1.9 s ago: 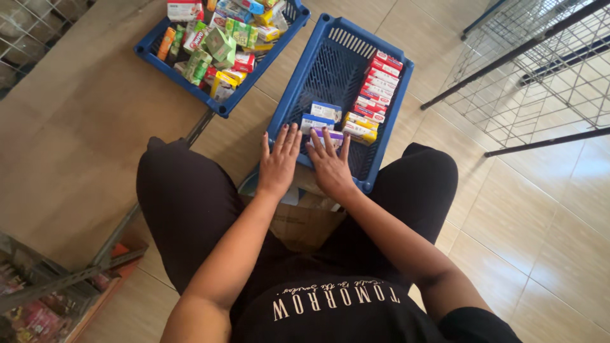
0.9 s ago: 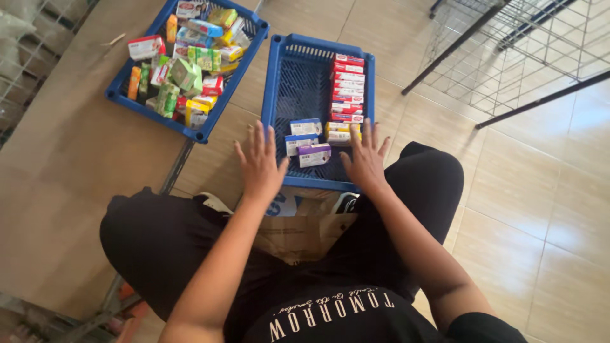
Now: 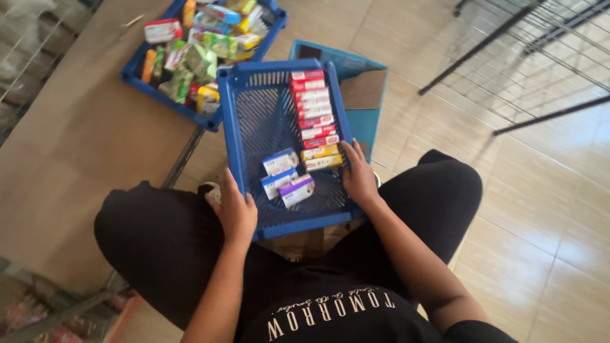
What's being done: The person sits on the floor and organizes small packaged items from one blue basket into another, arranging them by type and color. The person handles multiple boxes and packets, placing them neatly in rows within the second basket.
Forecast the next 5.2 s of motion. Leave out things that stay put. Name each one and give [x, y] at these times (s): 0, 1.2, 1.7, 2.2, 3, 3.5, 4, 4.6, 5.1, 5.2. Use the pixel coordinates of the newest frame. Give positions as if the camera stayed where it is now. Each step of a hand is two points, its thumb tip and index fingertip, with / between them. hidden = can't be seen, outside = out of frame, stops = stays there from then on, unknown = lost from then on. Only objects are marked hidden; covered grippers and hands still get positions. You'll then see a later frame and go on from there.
blue basket with rows of soap boxes: [289, 148] [282, 169] stops
purple and white soap box: [296, 191] [296, 191] [296, 191] [296, 191] [296, 191] [296, 191] [295, 224] [278, 199] [244, 160] [245, 162]
pair of blue and white soap boxes: [279, 173] [279, 173] [279, 173] [279, 173] [279, 173] [290, 188] [244, 166] [243, 155] [223, 159] [222, 158]
left hand: [249, 190]/[226, 165] [303, 213]/[273, 167] [302, 219]/[272, 172] [310, 217]/[273, 172] [308, 215]/[273, 168] [307, 210]/[290, 186] [266, 169]/[245, 154] [257, 141]/[251, 136] [246, 145]/[247, 137] [245, 145]/[247, 136]
right hand: [349, 167]/[344, 141] [316, 180]/[297, 148] [307, 188]/[290, 151] [304, 189]/[287, 149] [305, 187]/[280, 157] [305, 180]/[278, 156] [312, 221]/[292, 208] [298, 193]/[288, 184] [265, 147]/[259, 138] [266, 148]/[260, 141]

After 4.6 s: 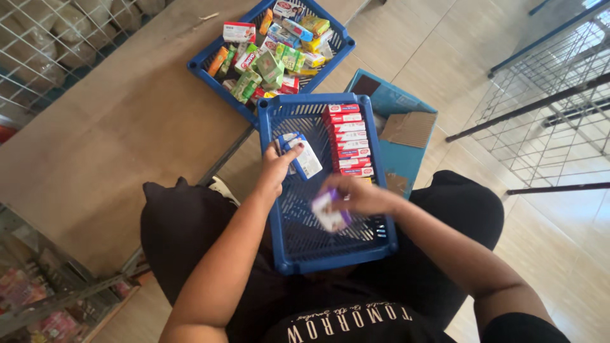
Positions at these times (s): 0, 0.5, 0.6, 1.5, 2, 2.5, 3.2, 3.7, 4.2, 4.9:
purple and white soap box: [331, 211] [309, 159] [309, 161] [317, 142] [318, 141] [303, 143] [322, 137] [325, 137] [323, 133] [309, 116]
pair of blue and white soap boxes: [300, 156] [284, 152] [285, 150] [290, 143] [292, 148] [284, 138] [296, 139] [295, 139] [285, 138] [286, 133]
left hand: [301, 146]/[296, 139] [289, 146]/[291, 139] [288, 146]/[291, 138] [291, 144]/[290, 134] [291, 145]/[288, 134] [287, 143]/[283, 130] [288, 139]/[292, 130] [287, 136]/[289, 127] [287, 132]/[281, 122] [296, 135]/[276, 119]
right hand: [328, 210]/[320, 197] [308, 154]/[304, 144] [308, 155]/[303, 147] [317, 139]/[313, 134] [320, 142]/[325, 129] [307, 155]/[313, 128] [323, 144]/[317, 138] [325, 139]/[323, 133] [326, 141]/[325, 130] [317, 124]/[310, 107]

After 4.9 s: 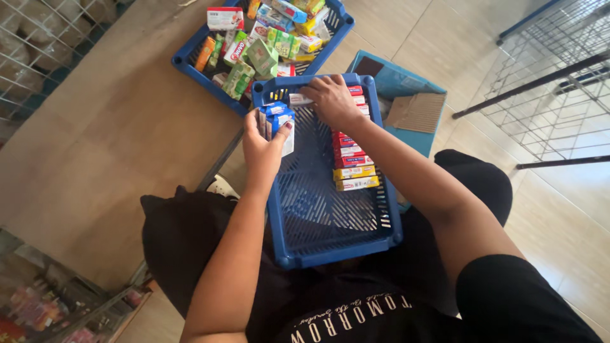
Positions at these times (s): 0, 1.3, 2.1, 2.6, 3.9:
pair of blue and white soap boxes: [278, 125] [287, 130] [293, 130] [295, 128] [295, 151]
left hand: [290, 123]/[265, 108] [296, 129]/[273, 113] [301, 133]/[279, 114] [303, 132]/[282, 113] [295, 129]/[296, 132]
right hand: [311, 106]/[302, 89] [305, 125]/[300, 106] [309, 102]/[302, 91] [309, 103]/[303, 92] [307, 169]/[301, 139]

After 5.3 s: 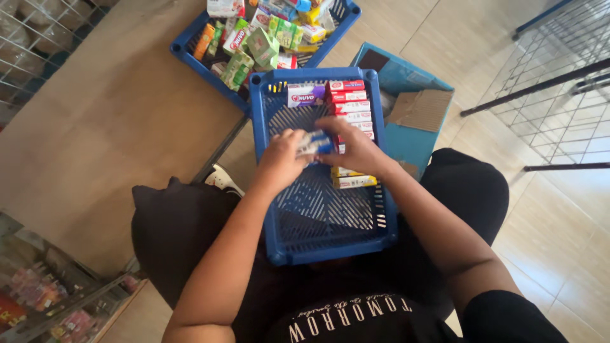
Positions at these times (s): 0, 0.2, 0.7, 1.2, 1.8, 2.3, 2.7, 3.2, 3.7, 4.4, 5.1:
blue basket of assorted soaps: [265, 36] [265, 36] [265, 36] [265, 36] [265, 36] [265, 36] [273, 33] [252, 56] [228, 80] [252, 43] [252, 43]
pair of blue and white soap boxes: [314, 145] [314, 144] [304, 121] [307, 115] [368, 88] stops
red and white soap box: [286, 61] [286, 61] [286, 61] [286, 61] [286, 61] [286, 61] [286, 61] [286, 61] [286, 61] [276, 105] [358, 92]
left hand: [314, 158]/[306, 139] [315, 153]/[303, 134] [274, 155]/[252, 137] [266, 153]/[253, 136] [269, 153]/[256, 136] [288, 159]/[267, 142] [295, 157]/[269, 140] [293, 143]/[273, 125] [299, 142]/[286, 117] [305, 154]/[275, 128] [324, 143]/[299, 101]
right hand: [320, 162]/[316, 127] [317, 165]/[308, 133] [308, 136]/[301, 109] [314, 126]/[307, 103] [298, 133]/[285, 113] [233, 120]/[224, 101] [228, 89]/[229, 82] [200, 119]/[199, 107] [178, 155]/[171, 136] [267, 120]/[273, 98] [387, 112]/[388, 92]

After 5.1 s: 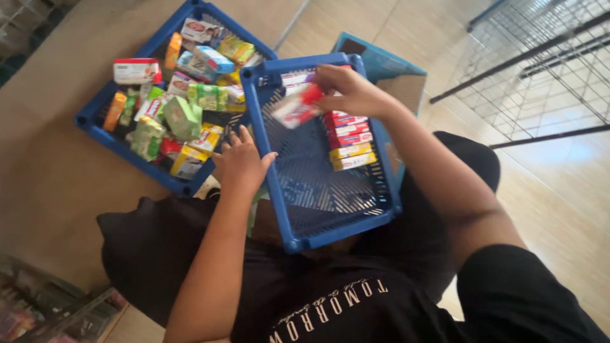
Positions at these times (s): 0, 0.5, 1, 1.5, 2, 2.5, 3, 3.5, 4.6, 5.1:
red and white soap box: [297, 106] [383, 132] [362, 135] [357, 144] [356, 147] [328, 151] stops
light green soap boxes: [183, 118] [183, 118] [183, 118] [183, 118] [183, 118] [183, 118] [150, 125] [154, 132] [130, 159] [134, 161]
pair of red and white soap boxes: [171, 148] [171, 148] [171, 148] [171, 148] [171, 148] [171, 148] [171, 148] [171, 148] [171, 148] [170, 164]
pair of yellow soap boxes: [354, 156] [354, 156] [358, 166] [361, 167] [359, 164] [351, 165] [318, 171] stops
left hand: [275, 155]/[240, 125] [350, 182]/[339, 148] [345, 176]/[343, 157] [346, 179]/[344, 158] [345, 177]/[336, 149] [337, 181]/[321, 143] [183, 148]/[151, 128] [169, 148]/[131, 133] [128, 165]/[101, 168] [134, 165]/[105, 168]
right hand: [317, 109]/[312, 92] [390, 147]/[381, 126] [365, 150]/[365, 130] [368, 151]/[366, 137] [368, 151]/[365, 143] [352, 153]/[348, 143] [312, 168]/[303, 156] [274, 184]/[258, 178] [170, 132]/[162, 122] [159, 157]/[161, 152]

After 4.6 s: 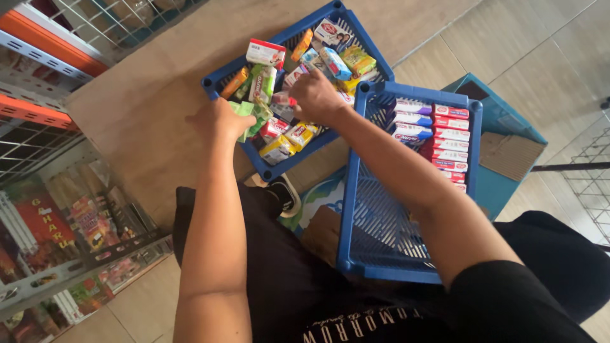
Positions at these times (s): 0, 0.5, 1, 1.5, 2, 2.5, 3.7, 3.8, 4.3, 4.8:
light green soap boxes: [244, 115] [245, 118] [245, 115] [278, 105] [286, 113] stops
pair of red and white soap boxes: [274, 129] [282, 139] [291, 129] [382, 149] [433, 215] [392, 232] [376, 216] [375, 217] [379, 225] [380, 235]
pair of yellow soap boxes: [443, 226] [443, 226] [443, 226] [443, 226] [443, 226] hidden [438, 261] [436, 261] [420, 281] [417, 284]
left hand: [251, 123]/[228, 114] [255, 125]/[231, 116] [256, 125]/[234, 115] [285, 125]/[271, 100] [378, 189]/[378, 164] [398, 214]/[399, 221] [391, 228]/[388, 213] [391, 229]/[388, 214] [391, 239]/[387, 217] [392, 255]/[386, 226]
right hand: [297, 111]/[296, 99] [276, 127]/[276, 123] [275, 125]/[287, 110] [383, 133]/[376, 124] [449, 206]/[442, 191] [431, 225]/[425, 212] [419, 271]/[428, 245] [418, 271]/[425, 246] [409, 290]/[412, 265] [409, 295]/[410, 272]

